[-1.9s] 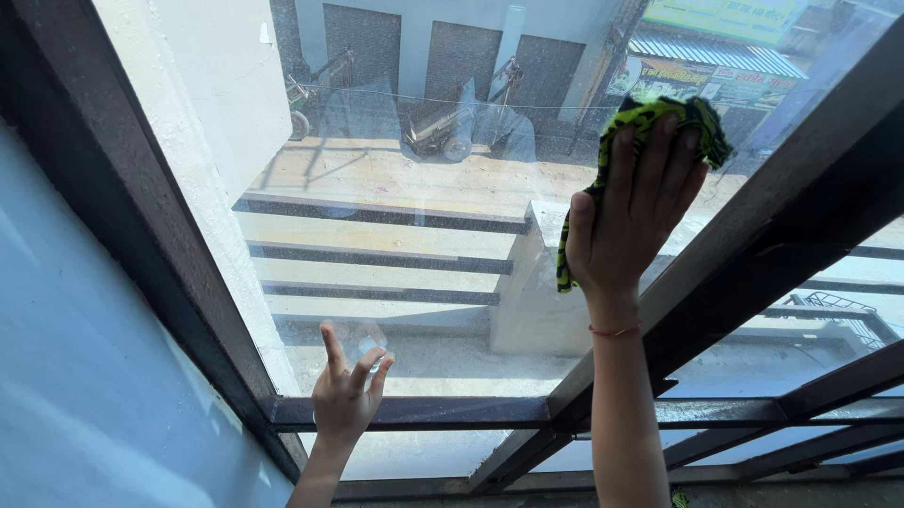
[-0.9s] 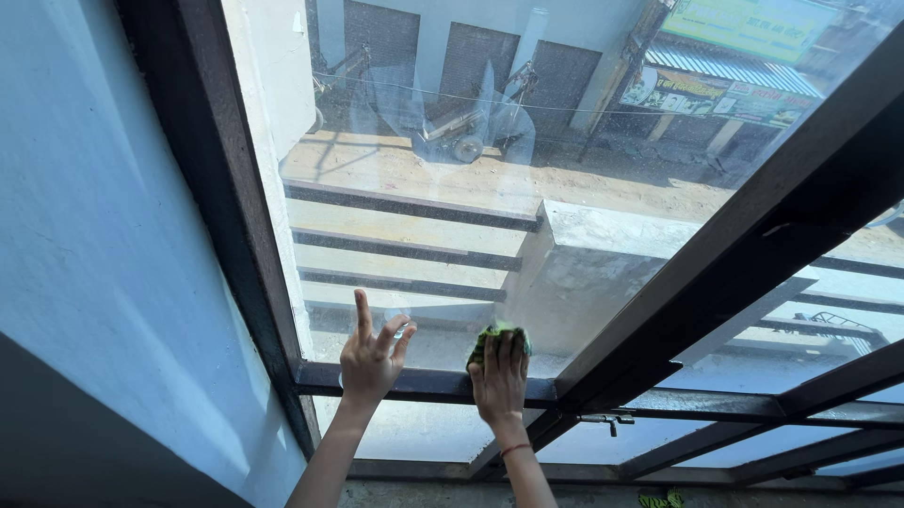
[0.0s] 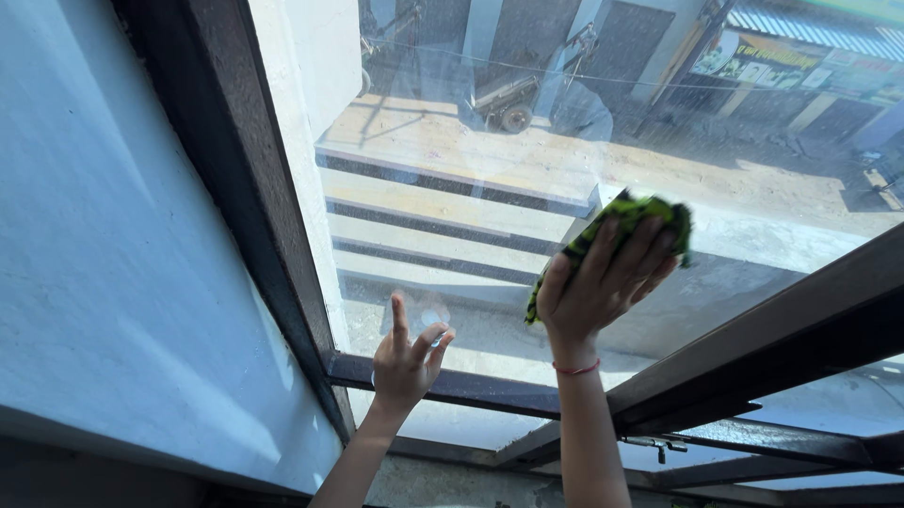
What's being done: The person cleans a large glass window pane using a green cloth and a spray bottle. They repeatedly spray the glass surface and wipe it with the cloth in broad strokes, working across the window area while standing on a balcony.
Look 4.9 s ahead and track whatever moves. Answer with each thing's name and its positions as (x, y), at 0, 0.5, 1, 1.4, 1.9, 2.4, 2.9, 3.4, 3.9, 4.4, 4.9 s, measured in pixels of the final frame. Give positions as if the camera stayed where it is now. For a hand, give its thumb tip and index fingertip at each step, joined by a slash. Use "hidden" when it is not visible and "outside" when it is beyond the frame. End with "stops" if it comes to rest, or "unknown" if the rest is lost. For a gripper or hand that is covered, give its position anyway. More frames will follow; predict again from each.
green and black patterned cloth: (621, 243) (519, 351) (515, 333) (640, 97) (531, 287) (521, 316) (583, 210) (499, 196) (451, 306) (510, 359) (458, 357)
small clear spray bottle: (435, 340) (434, 346) (432, 351) (433, 352) (425, 348) (417, 299) (402, 363) stops
left hand: (449, 336)/(438, 325) (451, 340)/(442, 326) (447, 343)/(438, 331) (449, 343)/(441, 330) (463, 347)/(436, 328) (475, 298)/(430, 262) (423, 370)/(413, 348) (411, 367)/(408, 347) (402, 370)/(411, 344) stops
right hand: (566, 262)/(614, 222) (484, 364)/(511, 333) (488, 350)/(521, 313) (556, 119)/(655, 47) (493, 297)/(529, 266) (489, 326)/(517, 299) (540, 221)/(591, 171) (450, 219)/(491, 172) (418, 321)/(424, 293) (538, 380)/(507, 364) (489, 379)/(460, 361)

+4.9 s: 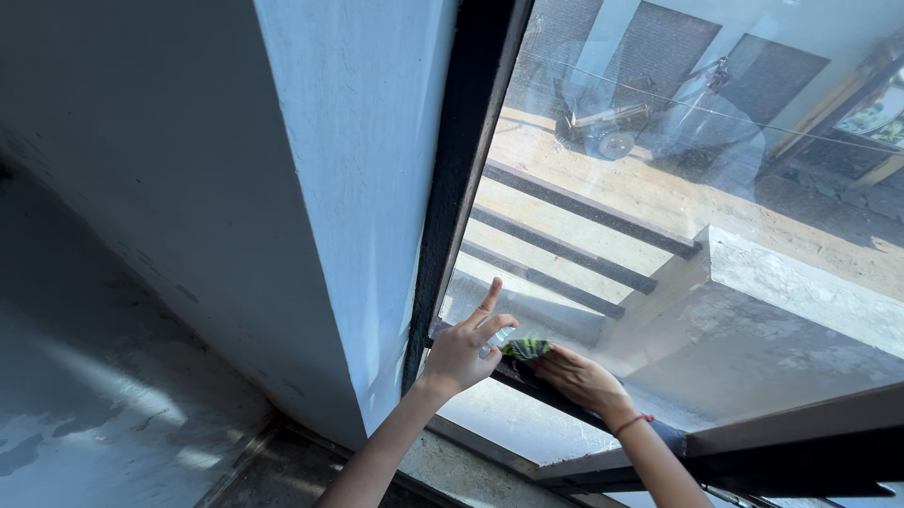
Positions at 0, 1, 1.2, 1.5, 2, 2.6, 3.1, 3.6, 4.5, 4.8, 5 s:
green and black patterned cloth: (528, 356) (652, 313) (768, 238) (785, 137) (536, 317) (667, 137) (570, 240) (565, 355) (611, 137) (590, 171) (543, 236)
small clear spray bottle: (493, 341) (488, 341) (487, 340) (487, 339) (488, 342) (486, 350) (481, 350) (479, 326) (483, 354) (478, 356) (473, 360)
left hand: (489, 345)/(509, 328) (492, 352)/(507, 325) (487, 351)/(504, 323) (486, 348)/(501, 322) (488, 351)/(502, 327) (483, 362)/(501, 339) (488, 360)/(499, 334) (518, 329)/(498, 298) (484, 357)/(492, 340) (479, 361)/(488, 340) (475, 360)/(483, 341)
right hand: (554, 384)/(530, 359) (615, 316)/(624, 283) (725, 246)/(770, 198) (719, 148)/(787, 95) (508, 336)/(519, 309) (622, 140)/(666, 85) (534, 242)/(557, 210) (540, 359)/(561, 336) (557, 152)/(595, 102) (541, 188)/(573, 144) (508, 243)/(521, 209)

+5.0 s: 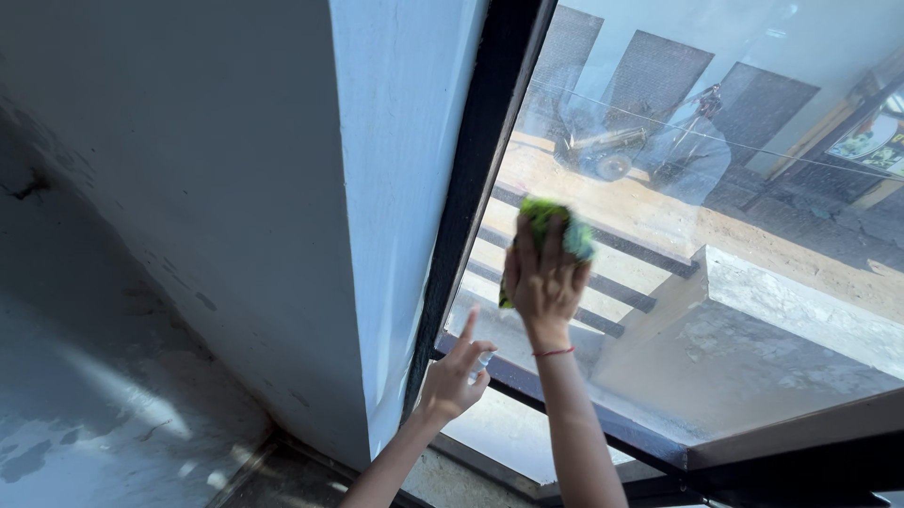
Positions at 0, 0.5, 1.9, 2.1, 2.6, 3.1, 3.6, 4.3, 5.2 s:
green and black patterned cloth: (547, 243) (497, 323) (484, 301) (511, 319) (563, 173) (491, 270) (468, 319) (557, 386) (576, 418)
small clear spray bottle: (477, 365) (460, 393) (460, 393) (460, 396) (459, 396) (457, 393) (455, 395) (450, 396) (445, 398)
left hand: (479, 366)/(487, 347) (458, 406)/(464, 381) (461, 407)/(469, 376) (459, 413)/(471, 378) (457, 410)/(466, 383) (451, 403)/(464, 381) (453, 409)/(465, 381) (442, 409)/(456, 386) (442, 409)/(456, 384)
right hand: (512, 250)/(525, 216) (481, 344)/(483, 316) (467, 316)/(468, 288) (492, 329)/(496, 300) (527, 181)/(550, 141) (467, 282)/(477, 251) (474, 351)/(458, 324) (569, 410)/(544, 380) (576, 425)/(560, 386)

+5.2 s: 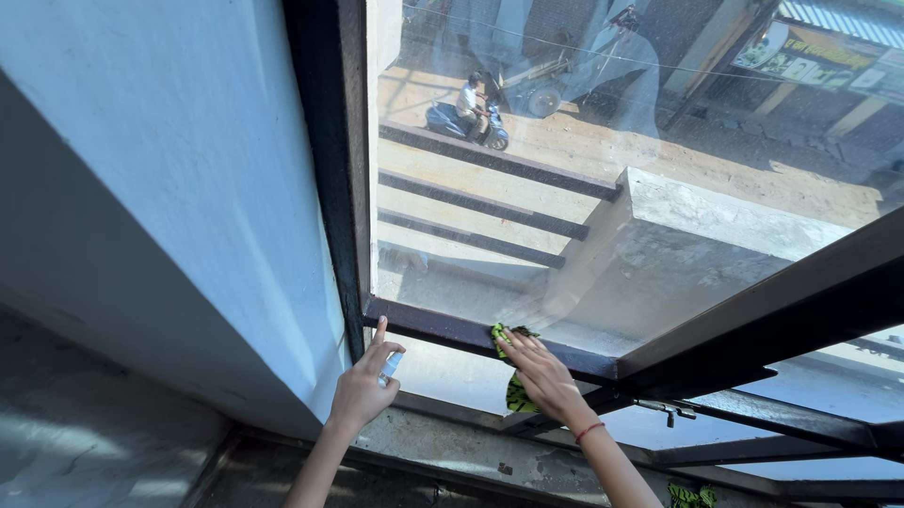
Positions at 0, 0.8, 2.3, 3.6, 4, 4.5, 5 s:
green and black patterned cloth: (518, 360) (382, 318) (652, 321) (834, 195) (711, 281) (609, 349) (805, 213)
small clear spray bottle: (388, 368) (385, 368) (403, 370) (408, 374) (413, 370) (442, 372) (439, 373)
left hand: (388, 379)/(397, 353) (400, 369)/(391, 336) (401, 385)/(410, 355) (410, 387)/(420, 356) (414, 385)/(421, 355) (442, 389)/(454, 357) (435, 390)/(449, 364)
right hand: (519, 367)/(500, 333) (382, 351)/(364, 318) (640, 331)/(679, 306) (754, 224)/(833, 169) (656, 284)/(711, 259) (574, 359)/(614, 338) (731, 226)/(808, 176)

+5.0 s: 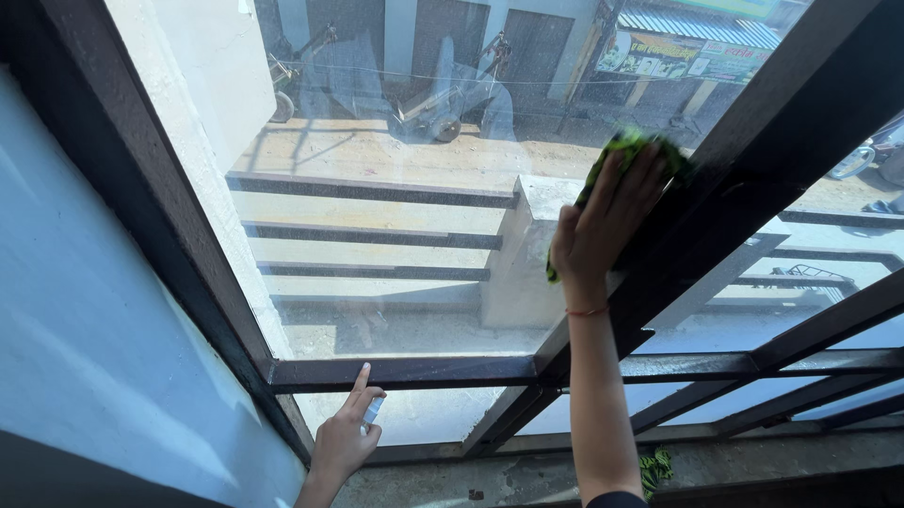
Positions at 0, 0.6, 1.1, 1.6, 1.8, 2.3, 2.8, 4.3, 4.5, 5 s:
green and black patterned cloth: (624, 186) (591, 249) (529, 342) (570, 248) (613, 156) (526, 278) (491, 361) (460, 338) (453, 362) (488, 173)
right hand: (572, 210)/(618, 155) (547, 265)/(584, 225) (498, 356)/(530, 325) (533, 259)/(552, 221) (564, 181)/(600, 119) (493, 294)/(521, 259) (459, 384)/(486, 344) (422, 357)/(460, 320) (419, 384)/(453, 345) (427, 209)/(467, 146)

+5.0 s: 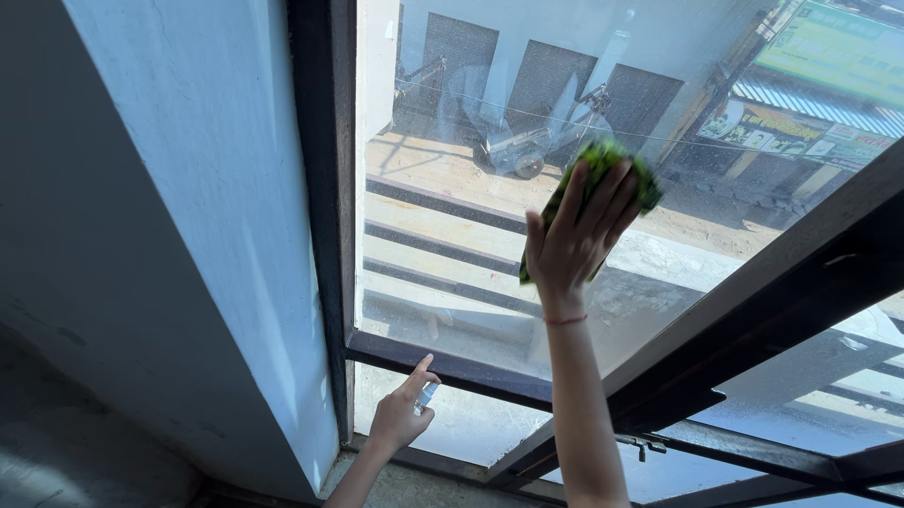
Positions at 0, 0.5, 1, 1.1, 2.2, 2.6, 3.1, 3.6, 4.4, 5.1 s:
green and black patterned cloth: (597, 195) (573, 218) (492, 331) (488, 339) (530, 160) (478, 265) (479, 323) (524, 197) (457, 259) (446, 314)
small clear spray bottle: (424, 397) (426, 396) (426, 394) (425, 394) (430, 387) (428, 385) (406, 358) (404, 361) (401, 358) (401, 365)
left hand: (423, 414)/(434, 382) (423, 411)/(434, 385) (424, 408)/(435, 383) (425, 407)/(436, 382) (425, 402)/(438, 378) (426, 399)/(435, 373) (415, 366)/(412, 339) (410, 368)/(409, 338) (409, 365)/(408, 334) (409, 374)/(409, 343)
right hand: (534, 215)/(583, 169) (526, 229)/(575, 195) (455, 345)/(489, 316) (450, 356)/(485, 327) (481, 181)/(519, 144) (450, 270)/(466, 248) (456, 344)/(463, 323) (484, 206)/(518, 174) (428, 270)/(445, 246) (428, 323)/(442, 293)

